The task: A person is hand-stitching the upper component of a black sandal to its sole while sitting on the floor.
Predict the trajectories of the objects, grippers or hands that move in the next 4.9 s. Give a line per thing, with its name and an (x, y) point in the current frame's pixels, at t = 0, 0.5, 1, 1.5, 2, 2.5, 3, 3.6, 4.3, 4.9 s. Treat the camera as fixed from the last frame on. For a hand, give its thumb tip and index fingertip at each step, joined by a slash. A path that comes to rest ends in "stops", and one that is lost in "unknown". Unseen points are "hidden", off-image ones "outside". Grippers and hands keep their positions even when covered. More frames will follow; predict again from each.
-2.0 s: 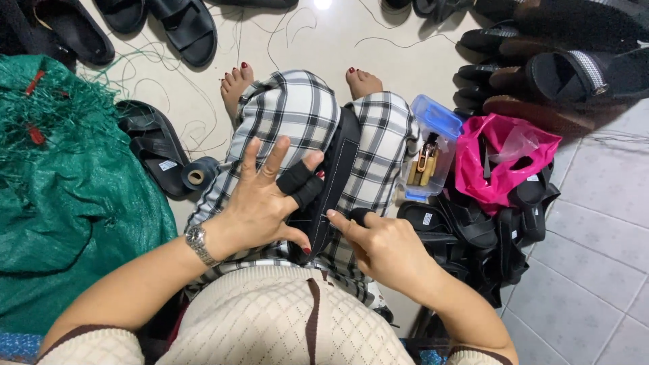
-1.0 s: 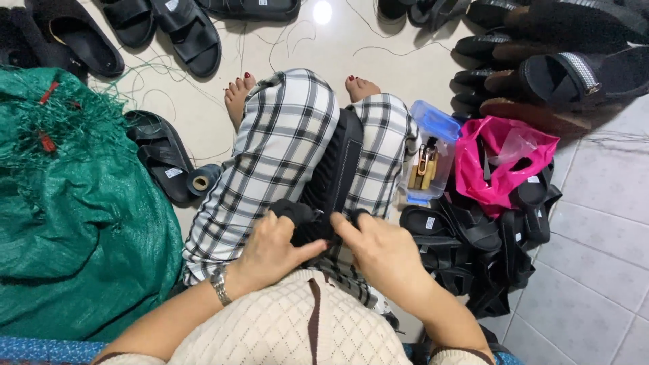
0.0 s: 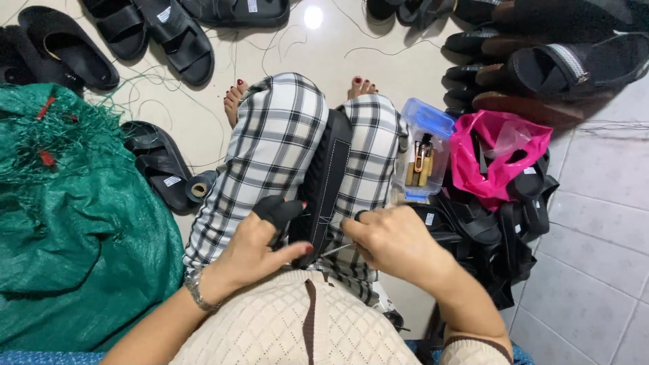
black sandal with white stitching: (324, 185) (323, 186) (323, 186) (323, 186) (329, 186) (327, 186) (328, 182) (327, 176) (329, 180) (328, 200)
wooden-handled stitching awl: (350, 244) (468, 227) (390, 217) (442, 183) (359, 216) (351, 217) (333, 206) (341, 213) (381, 232) (492, 201)
thin stitching thread: (324, 220) (320, 220) (327, 222) (313, 211) (319, 215) (313, 215) (307, 215) (320, 216) (335, 217) (317, 207)
left hand: (307, 247)/(301, 206) (200, 190)/(190, 183) (308, 237)/(299, 216) (180, 239)/(174, 248) (303, 245)/(317, 165) (308, 247)/(321, 170) (300, 225)/(291, 217) (321, 237)/(293, 227) (324, 245)/(310, 185) (175, 181)/(163, 189)
right hand: (359, 233)/(352, 227) (458, 212)/(457, 188) (370, 223)/(364, 233) (420, 189)/(426, 163) (356, 226)/(335, 205) (361, 238)/(333, 206) (348, 222)/(338, 202) (349, 224)/(331, 208) (362, 242)/(358, 240) (478, 191)/(485, 172)

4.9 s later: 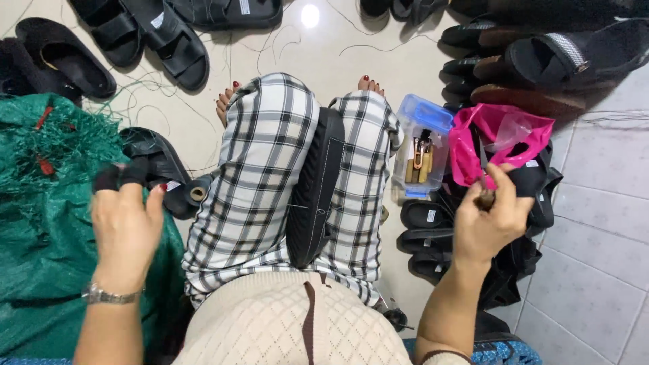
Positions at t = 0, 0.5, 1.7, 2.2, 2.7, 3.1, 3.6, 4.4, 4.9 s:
black sandal with white stitching: (315, 187) (315, 187) (315, 187) (315, 187) (315, 187) (314, 201) stops
wooden-handled stitching awl: (486, 197) (381, 216) (357, 220) (360, 218) (349, 225) (352, 224) (342, 225) (326, 220) (326, 223)
thin stitching thread: (310, 209) (327, 221) (323, 219) (317, 224) (314, 228) (314, 228) (308, 230) (299, 233) (301, 230)
left hand: (168, 188)/(156, 196) (300, 253)/(304, 241) (287, 268)/(263, 267) (268, 272)/(247, 287) (278, 252)/(273, 168) (293, 260)/(308, 176) (306, 261)/(318, 180) (293, 230)/(297, 218) (289, 235)/(273, 236)
right hand: (473, 187)/(478, 167) (361, 224)/(361, 232) (336, 227)/(349, 203) (337, 216)/(343, 221) (352, 240)/(330, 217) (352, 237)/(326, 217) (357, 247)/(328, 220) (335, 226)/(338, 224) (336, 229)/(337, 226)

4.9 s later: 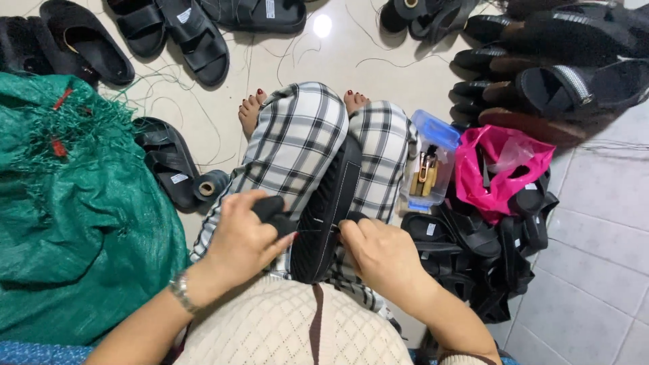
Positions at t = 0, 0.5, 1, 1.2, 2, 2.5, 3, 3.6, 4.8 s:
wooden-handled stitching awl: (337, 226) (335, 219) (387, 254) (375, 240) (367, 260) (349, 248) (370, 242) (375, 215) (353, 218)
thin stitching thread: (312, 231) (316, 220) (319, 224) (331, 231) (334, 230) (327, 223) (330, 223) (328, 224) hidden
left hand: (300, 235)/(284, 236) (312, 234)/(310, 222) (315, 251)/(295, 210) (320, 263)/(314, 200) (326, 262)/(309, 213) (291, 228)/(288, 219) (293, 252)/(271, 250) (290, 268)/(266, 279) (314, 257)/(333, 174)
right hand: (347, 233)/(347, 230) (346, 228)/(343, 221) (371, 255)/(362, 229) (349, 245)/(347, 242) (352, 262)/(358, 261) (373, 229)/(367, 221) (351, 235)/(349, 226) (354, 208)/(352, 207) (364, 242)/(340, 210)

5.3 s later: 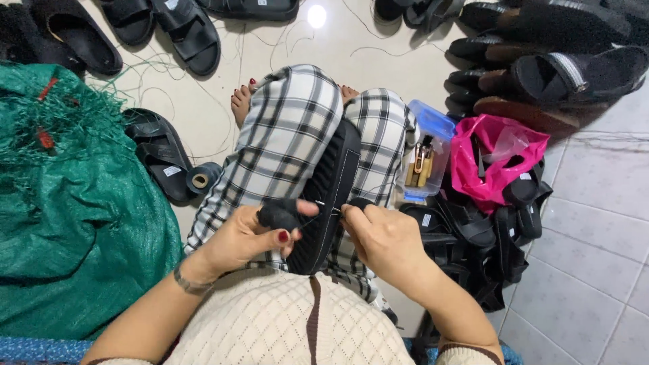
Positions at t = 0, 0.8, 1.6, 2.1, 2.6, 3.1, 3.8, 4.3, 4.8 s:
wooden-handled stitching awl: (337, 210) (384, 239) (466, 226) (379, 235) (368, 211) (374, 219) (373, 214) (364, 207) (359, 209)
thin stitching thread: (310, 221) (323, 214) (324, 211) (334, 219) (329, 222) (325, 210) (325, 210) (320, 212) (316, 213)
left hand: (294, 241)/(297, 235) (314, 249)/(291, 202) (226, 188)/(212, 196) (289, 260)/(297, 261) (282, 271)/(255, 284) (123, 185)/(119, 170) (304, 248)/(323, 157) (307, 247)/(326, 158) (309, 247)/(329, 166)
right hand: (345, 221)/(346, 213) (356, 245)/(362, 217) (449, 197)/(446, 195) (353, 232)/(350, 235) (348, 205)/(349, 206) (379, 222)/(379, 220) (370, 226)/(353, 200) (367, 221)/(339, 198) (369, 227)/(341, 199)

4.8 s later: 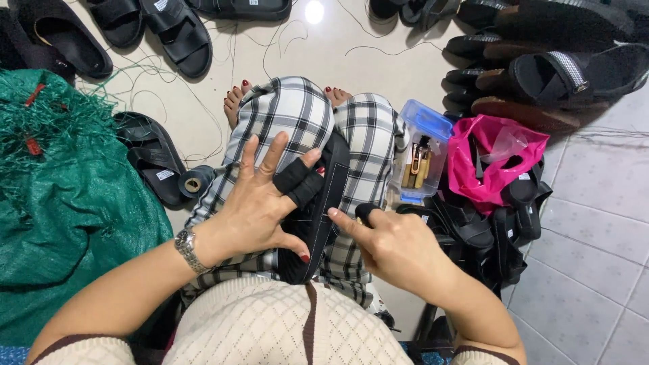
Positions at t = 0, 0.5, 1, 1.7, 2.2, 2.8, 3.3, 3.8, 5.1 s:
wooden-handled stitching awl: (355, 219) (336, 214) (343, 217) (394, 228) (343, 238) (381, 242) (380, 211) (363, 220) (338, 210)
thin stitching thread: (310, 224) (305, 226) (316, 216) (335, 219) (319, 217) (321, 222) (323, 220) (313, 219) (320, 210)
left hand: (304, 257)/(323, 174) (291, 238)/(286, 232) (323, 249)/(303, 224) (321, 249)/(309, 191) (295, 221)/(291, 203) (288, 272)/(268, 273) (280, 264)/(249, 273) (288, 234)/(287, 150) (314, 235)/(310, 214)
right hand: (366, 238)/(336, 209) (344, 224)/(343, 216) (350, 225)/(335, 211) (357, 236)/(365, 232) (357, 237)/(349, 217) (357, 236)/(353, 241) (355, 205)/(357, 204) (356, 234)/(339, 209) (348, 217)/(345, 209)

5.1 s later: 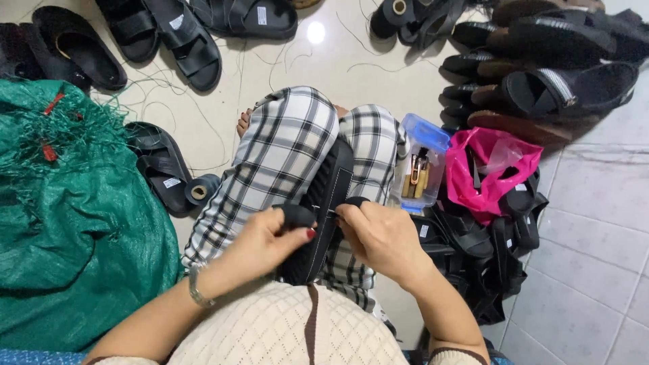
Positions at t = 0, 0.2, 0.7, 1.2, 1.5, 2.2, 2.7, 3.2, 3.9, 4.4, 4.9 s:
wooden-handled stitching awl: (335, 212) (382, 239) (370, 226) (365, 244) (359, 238) (382, 219) (406, 195) (363, 214) (345, 209) (337, 200) (390, 237)
thin stitching thread: (317, 213) (332, 215) (329, 217) (320, 213) (319, 212) (327, 216) hidden hidden hidden (322, 199) (342, 203)
left hand: (311, 237)/(308, 217) (326, 245)/(302, 219) (326, 246)/(313, 186) (308, 226)/(301, 191) (267, 202)/(261, 187) (299, 240)/(306, 228) (228, 226)/(218, 238) (304, 241)/(318, 160) (316, 231)/(316, 177) (315, 215)/(316, 198) (324, 227)/(302, 192)
right hand: (344, 219)/(341, 211) (372, 239)/(352, 217) (342, 221)/(345, 213) (368, 235)/(352, 216) (368, 212)/(367, 206) (359, 221)/(357, 227) (382, 200)/(385, 175) (362, 227)/(340, 202) (348, 217)/(343, 200) (352, 208)/(351, 209) (370, 237)/(369, 205)

